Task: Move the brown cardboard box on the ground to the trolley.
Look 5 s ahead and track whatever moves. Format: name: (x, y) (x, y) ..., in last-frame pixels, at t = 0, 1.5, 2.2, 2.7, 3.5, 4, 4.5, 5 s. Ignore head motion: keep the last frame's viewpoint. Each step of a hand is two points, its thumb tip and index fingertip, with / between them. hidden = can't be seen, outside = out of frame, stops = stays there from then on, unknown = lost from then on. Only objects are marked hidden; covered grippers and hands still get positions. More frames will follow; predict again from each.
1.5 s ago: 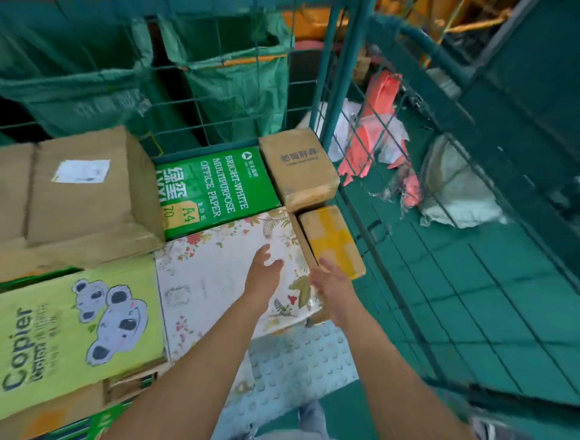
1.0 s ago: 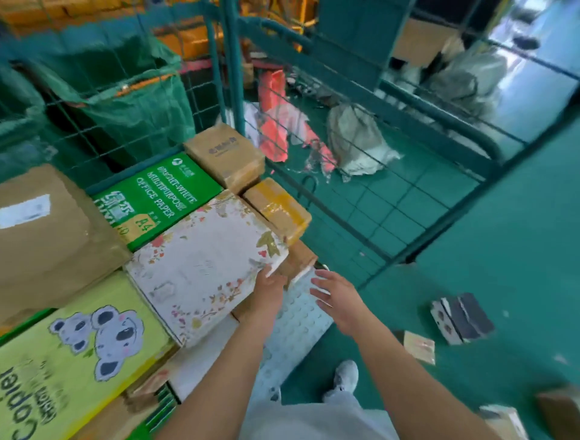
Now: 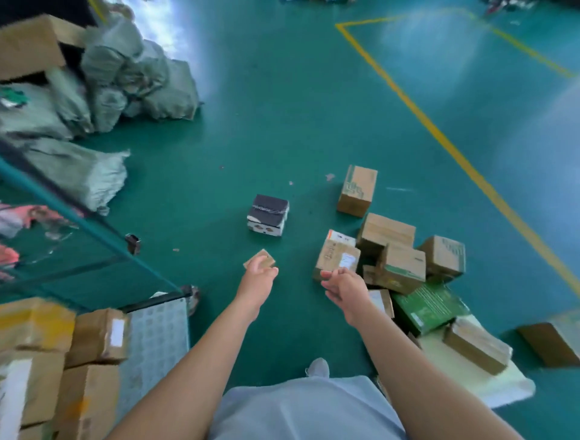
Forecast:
brown taped cardboard box with green print: (387, 233) (387, 233) (387, 233) (387, 233) (388, 233) (386, 221) (373, 170) (325, 167)
left hand: (274, 268)/(269, 256) (394, 183)/(393, 185) (435, 227)/(428, 227) (405, 250)/(398, 250) (371, 234)/(361, 230) (372, 216)/(361, 219) (350, 160)/(344, 165) (296, 165)/(287, 166)
right hand: (329, 286)/(331, 277) (411, 223)/(417, 214) (454, 264)/(458, 256) (432, 271)/(429, 267) (403, 241)/(410, 242) (405, 223)/(411, 229) (400, 166)/(408, 176) (363, 153)/(374, 161)

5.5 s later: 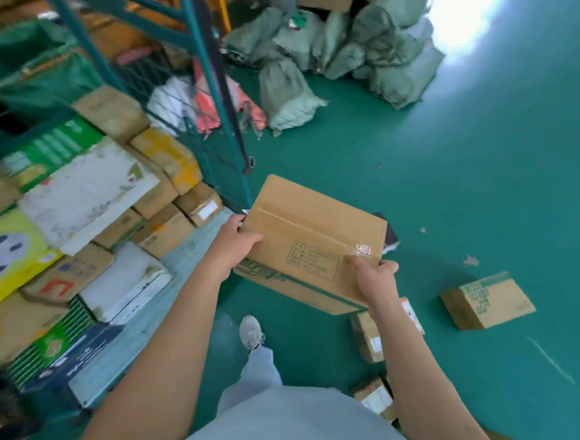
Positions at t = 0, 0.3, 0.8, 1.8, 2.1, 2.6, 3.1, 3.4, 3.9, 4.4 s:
brown taped cardboard box with green print: (311, 245) (231, 228) (142, 179) (62, 124) (29, 119) outside outside outside outside outside
left hand: (259, 232)/(253, 217) (171, 217)/(162, 203) (52, 173)/(59, 154) outside outside (3, 165)/outside outside outside outside outside
right hand: (351, 255)/(375, 265) (259, 228)/(293, 235) (167, 191)/(198, 201) (88, 129)/(98, 137) (54, 131)/(65, 138) (24, 130)/(38, 130) (13, 117)/(31, 117) outside/(14, 120) (11, 130)/(27, 125) outside/(15, 160)

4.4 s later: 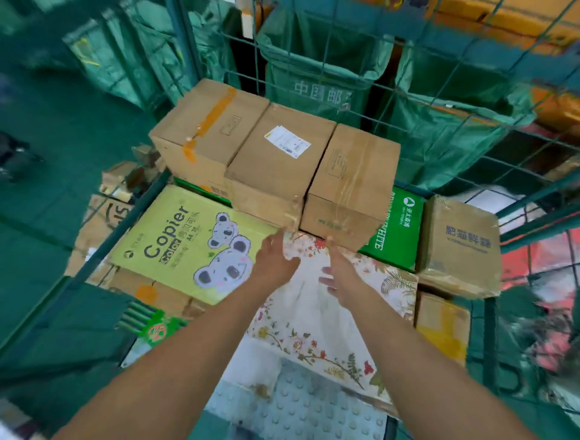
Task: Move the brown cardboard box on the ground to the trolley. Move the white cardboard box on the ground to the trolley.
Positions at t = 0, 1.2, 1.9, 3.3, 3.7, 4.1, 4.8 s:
left hand: (296, 257)/(282, 226) outside unknown
right hand: (329, 235)/(327, 254) outside outside outside outside outside outside

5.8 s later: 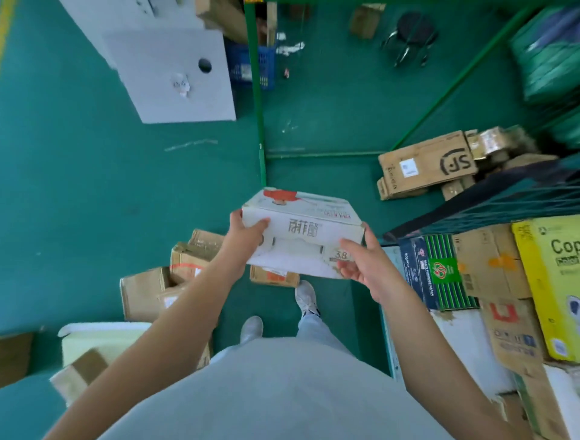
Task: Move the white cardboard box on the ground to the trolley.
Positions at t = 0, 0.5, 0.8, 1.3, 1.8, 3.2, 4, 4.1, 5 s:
white milk carton box with red figure: (303, 232) (344, 285) (415, 341) outside outside outside outside outside outside
left hand: (265, 218)/(247, 213) (306, 261)/(290, 257) (382, 302)/(379, 315) outside outside outside outside outside outside
right hand: (339, 243)/(354, 224) (381, 315)/(410, 302) (483, 413)/(519, 407) outside outside outside outside outside outside

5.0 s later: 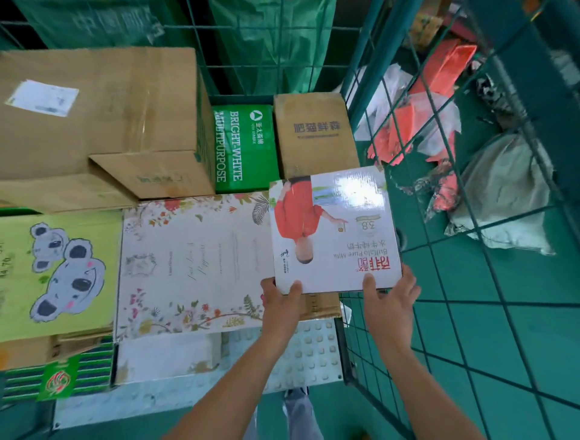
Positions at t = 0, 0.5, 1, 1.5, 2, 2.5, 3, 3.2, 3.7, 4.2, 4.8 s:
white milk carton box with red figure: (333, 230) (333, 224) (288, 168) (236, 52) (222, 61) outside outside outside outside outside outside
left hand: (298, 281)/(280, 274) (296, 272)/(278, 267) (256, 238)/(237, 231) (217, 128)/(204, 120) (222, 135)/(198, 117) (132, 65)/(92, 48) outside outside outside outside outside
right hand: (367, 276)/(399, 265) (366, 257)/(400, 248) (332, 230)/(368, 218) (303, 119)/(345, 113) (289, 113)/(329, 107) (244, 69)/(286, 59) outside/(14, 95) outside outside outside outside

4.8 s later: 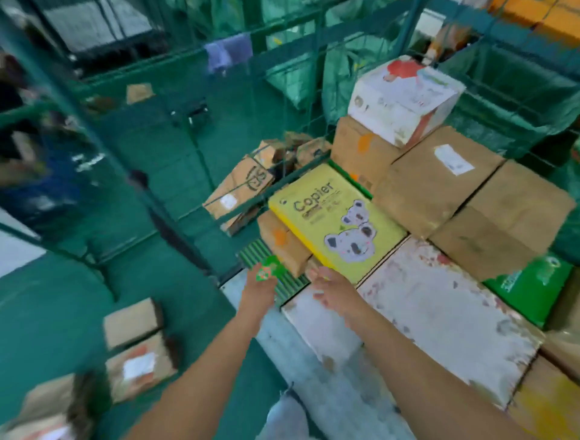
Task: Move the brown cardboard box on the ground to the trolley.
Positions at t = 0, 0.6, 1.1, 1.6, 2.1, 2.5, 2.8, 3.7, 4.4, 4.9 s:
brown box with orange patch and white label: (140, 367) (140, 367) (140, 367) (140, 367) (140, 367) (140, 367) (141, 362) (96, 389) (138, 438) outside
left hand: (272, 281)/(263, 266) outside outside outside outside (88, 399)/(93, 400) (112, 386)/(109, 385) (31, 411)/(30, 417) outside/(74, 430) outside
right hand: (314, 282)/(313, 274) outside outside outside (61, 392)/(62, 403) (128, 368)/(128, 374) (149, 361)/(161, 356) (95, 396)/(124, 381) outside outside

